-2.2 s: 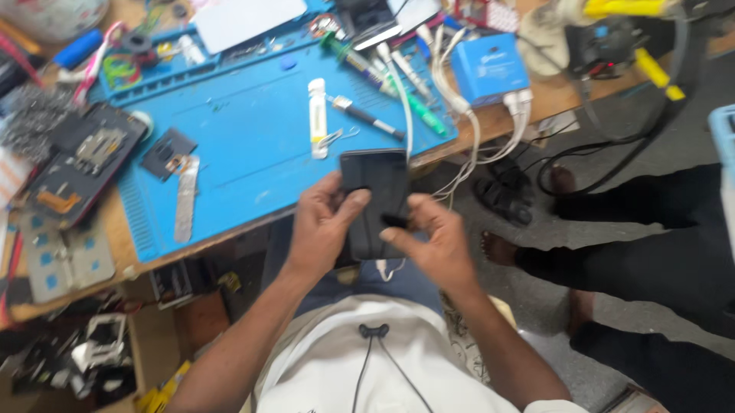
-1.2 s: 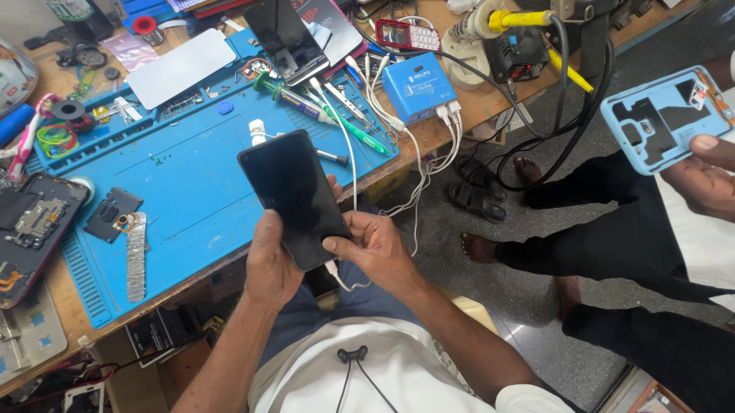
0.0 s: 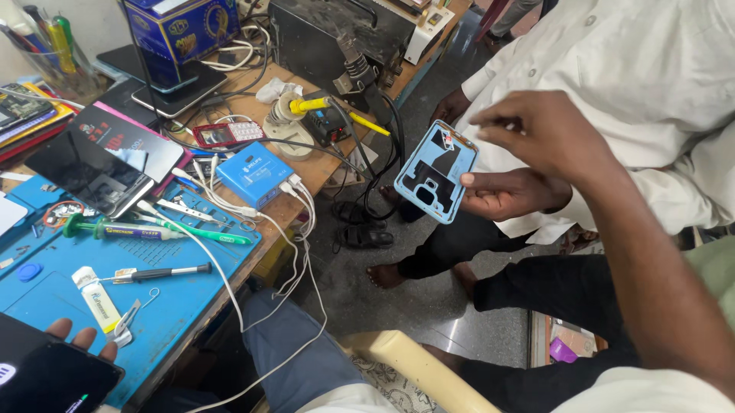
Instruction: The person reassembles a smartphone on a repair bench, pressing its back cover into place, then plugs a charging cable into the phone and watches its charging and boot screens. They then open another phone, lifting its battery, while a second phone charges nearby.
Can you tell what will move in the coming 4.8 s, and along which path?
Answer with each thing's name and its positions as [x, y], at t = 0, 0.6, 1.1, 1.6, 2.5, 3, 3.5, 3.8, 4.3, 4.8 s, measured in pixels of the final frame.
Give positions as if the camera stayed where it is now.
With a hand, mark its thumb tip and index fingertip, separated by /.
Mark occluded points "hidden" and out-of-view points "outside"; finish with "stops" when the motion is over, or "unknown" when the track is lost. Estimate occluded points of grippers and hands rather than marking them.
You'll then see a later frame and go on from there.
black smartphone with open back: [40, 369] [35, 373] [30, 377] [26, 377] outside outside [23, 390] [45, 358] stops
white charging cable: [287, 361] [273, 373] [269, 374] [260, 380] [257, 373] [245, 385] [250, 406] [265, 385] stops
small SIM card tray: [446, 140] [440, 149] [439, 157] [430, 158] hidden hidden hidden hidden hidden hidden
left hand: [86, 327]/[67, 324] [74, 341]/[71, 333] [26, 350]/[60, 338] outside/[45, 341] outside/[45, 326] outside/[21, 338] outside [41, 336]/[55, 336] outside/[23, 348] [16, 411]/[19, 371]
right hand: [485, 133]/[476, 120] [448, 161]/[442, 139] [445, 169]/[443, 156] [444, 169]/[440, 162] unknown

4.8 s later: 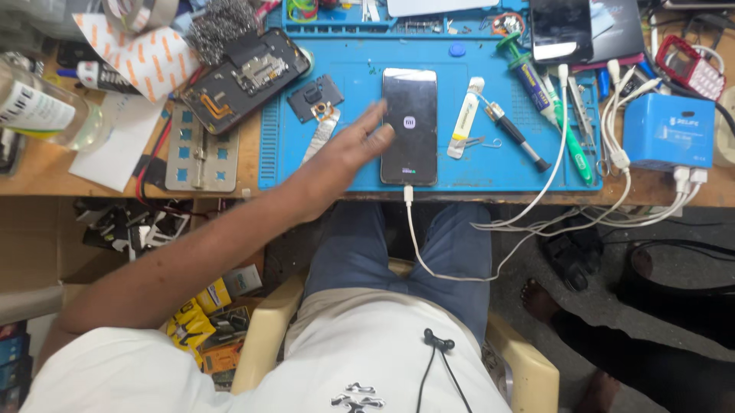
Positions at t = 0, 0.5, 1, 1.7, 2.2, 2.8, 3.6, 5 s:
black smartphone with open back: [409, 126] [409, 126] [409, 126] [409, 126] [409, 126] [409, 126] [408, 121] [471, 198]
white charging cable: [459, 278] [459, 278] [459, 278] [459, 278] [459, 278] [459, 278] [454, 280] [474, 275]
small SIM card tray: hidden [444, 173] [452, 148] [460, 150] [456, 149] [454, 149] [449, 143] [592, 158]
left hand: [392, 135]/[394, 110] [437, 166]/[441, 167] [442, 152]/[445, 153] [446, 153]/[453, 143] [449, 159]/[443, 146] [432, 151]/[432, 132] [403, 117]/[398, 91] [434, 204]/[466, 172]

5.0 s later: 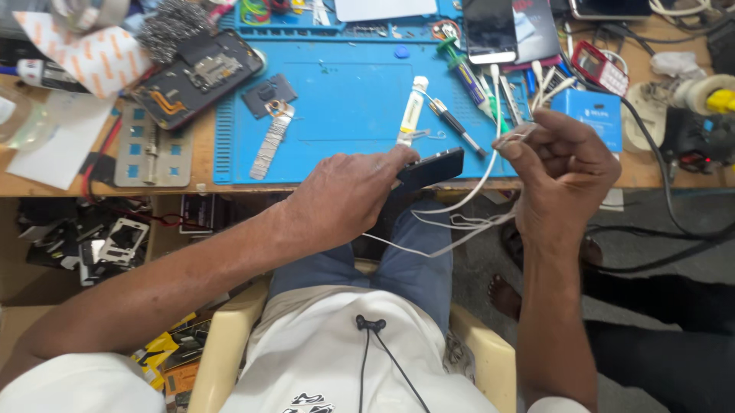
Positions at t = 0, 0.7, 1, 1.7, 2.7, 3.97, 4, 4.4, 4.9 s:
black smartphone with open back: [416, 178] [404, 196] [405, 196] [407, 198] [400, 154] [401, 94] [400, 96] [377, 121] [326, 133]
white charging cable: [427, 255] [400, 239] [397, 238] [397, 237] [379, 246] [363, 256] [363, 262] [364, 283] [362, 298]
small SIM card tray: [513, 137] [441, 168] [435, 172] [434, 182] [412, 136] hidden hidden hidden hidden
left hand: [384, 184]/[409, 153] [381, 201]/[404, 182] [377, 204]/[403, 183] [379, 204]/[408, 182] [398, 146]/[406, 134] [377, 78]/[383, 61] [377, 79]/[383, 63] [367, 103]/[375, 85] [300, 91]/[334, 74]
right hand: [504, 144]/[530, 119] [442, 179]/[449, 155] [436, 183]/[443, 160] [440, 186]/[444, 172] [424, 138]/[426, 123] [406, 163]/[405, 141] [403, 163]/[403, 142] [389, 171]/[391, 153] [448, 84]/[441, 67]

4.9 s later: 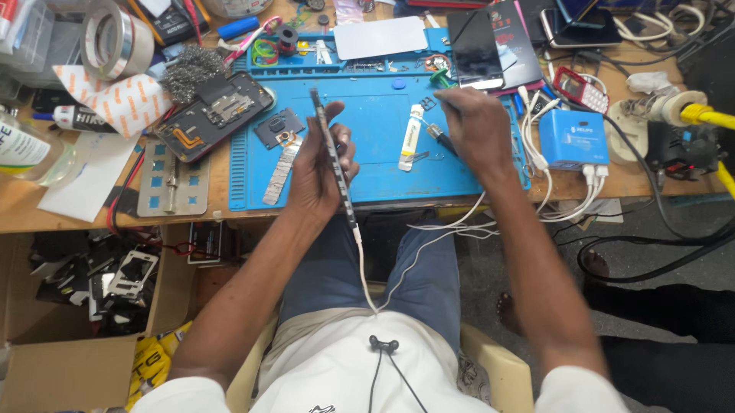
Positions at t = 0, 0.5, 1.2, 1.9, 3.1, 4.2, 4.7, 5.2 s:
black smartphone with open back: [334, 158] [281, 177] [210, 199] [303, 178] [354, 170] [362, 180] [360, 195] [386, 203]
white charging cable: [377, 311] [355, 293] [341, 284] [337, 294] [378, 313] [376, 315] [388, 287] [392, 263]
small black plastic bracket: [427, 103] [391, 106] [345, 109] [334, 112] stops
left hand: [310, 121]/[340, 106] [244, 136]/[290, 104] [119, 187]/[200, 117] [241, 142]/[306, 108] [338, 141]/[338, 125] [352, 153]/[349, 137] [347, 192]/[335, 157] [350, 221]/[358, 214]
right hand: [443, 110]/[436, 95] [396, 86]/[391, 74] [344, 118]/[349, 106] [344, 145]/[340, 134] [393, 168]/[391, 161] [389, 173]/[387, 167] [403, 217]/[397, 198] [416, 227]/[406, 216]

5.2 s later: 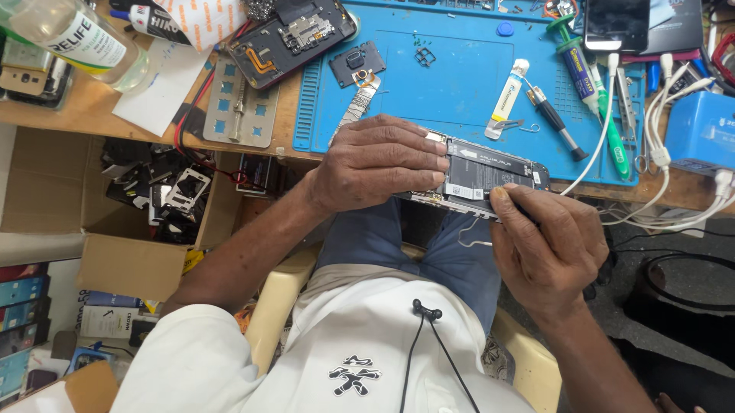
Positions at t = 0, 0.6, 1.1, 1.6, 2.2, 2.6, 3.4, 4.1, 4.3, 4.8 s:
black smartphone with open back: [473, 174] [478, 143] [457, 144] [450, 156] [452, 156] [452, 152] [453, 149] [453, 146] stops
white charging cable: [465, 242] [492, 294] [455, 294] [449, 289] [447, 288] [445, 286] [446, 282] stops
left hand: [428, 187]/[439, 181] [448, 116]/[453, 92] [447, 100]/[452, 87] [444, 117]/[442, 94] [452, 116]/[447, 95] [454, 114]/[446, 90] [456, 110]/[448, 91] [457, 107]/[448, 91] [458, 105]/[449, 87] [460, 101]/[450, 89]
right hand: [498, 206]/[494, 193] [499, 171]/[506, 151] [497, 160]/[496, 144] [477, 153]/[474, 148] [480, 152]/[478, 147] [482, 149]/[479, 143] [482, 147]/[479, 140] [483, 143]/[481, 137] stops

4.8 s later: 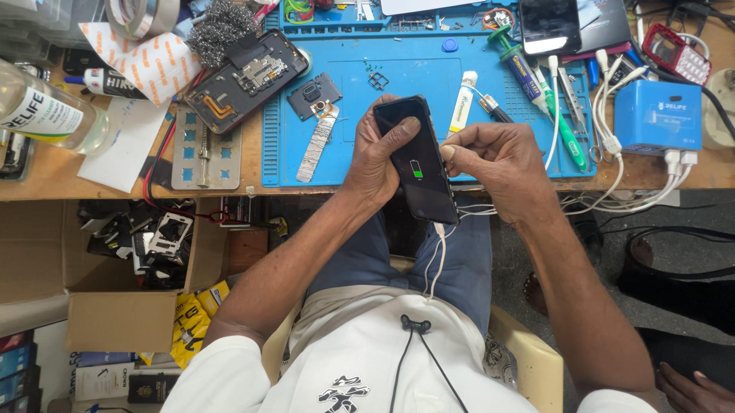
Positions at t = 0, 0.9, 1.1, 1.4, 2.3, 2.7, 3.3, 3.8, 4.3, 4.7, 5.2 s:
black smartphone with open back: [416, 161] [415, 159] [416, 159] [416, 159] [420, 157] [422, 156] [422, 155] [424, 149] [481, 128] [324, 115] [313, 136]
white charging cable: [428, 295] [429, 295] [429, 295] [430, 294] [421, 293] [414, 293] [417, 295] [417, 296] [426, 284] [388, 263] [383, 277]
left hand: [415, 123]/[405, 111] [414, 123]/[404, 110] [415, 124]/[403, 110] [414, 122]/[402, 108] [418, 119]/[409, 107] [420, 116]/[412, 107] [419, 114]/[411, 105] [426, 107]/[419, 92] [438, 172]/[444, 148] [318, 160]/[324, 144] [305, 180]/[308, 163]
right hand: [445, 153]/[442, 148] [444, 152]/[441, 147] [444, 152]/[440, 147] [445, 151]/[440, 147] [453, 146]/[448, 144] [456, 143]/[452, 140] [457, 139]/[453, 138] [448, 183]/[445, 163] [497, 163]/[502, 145] [476, 142]/[472, 131] [479, 123]/[477, 115]

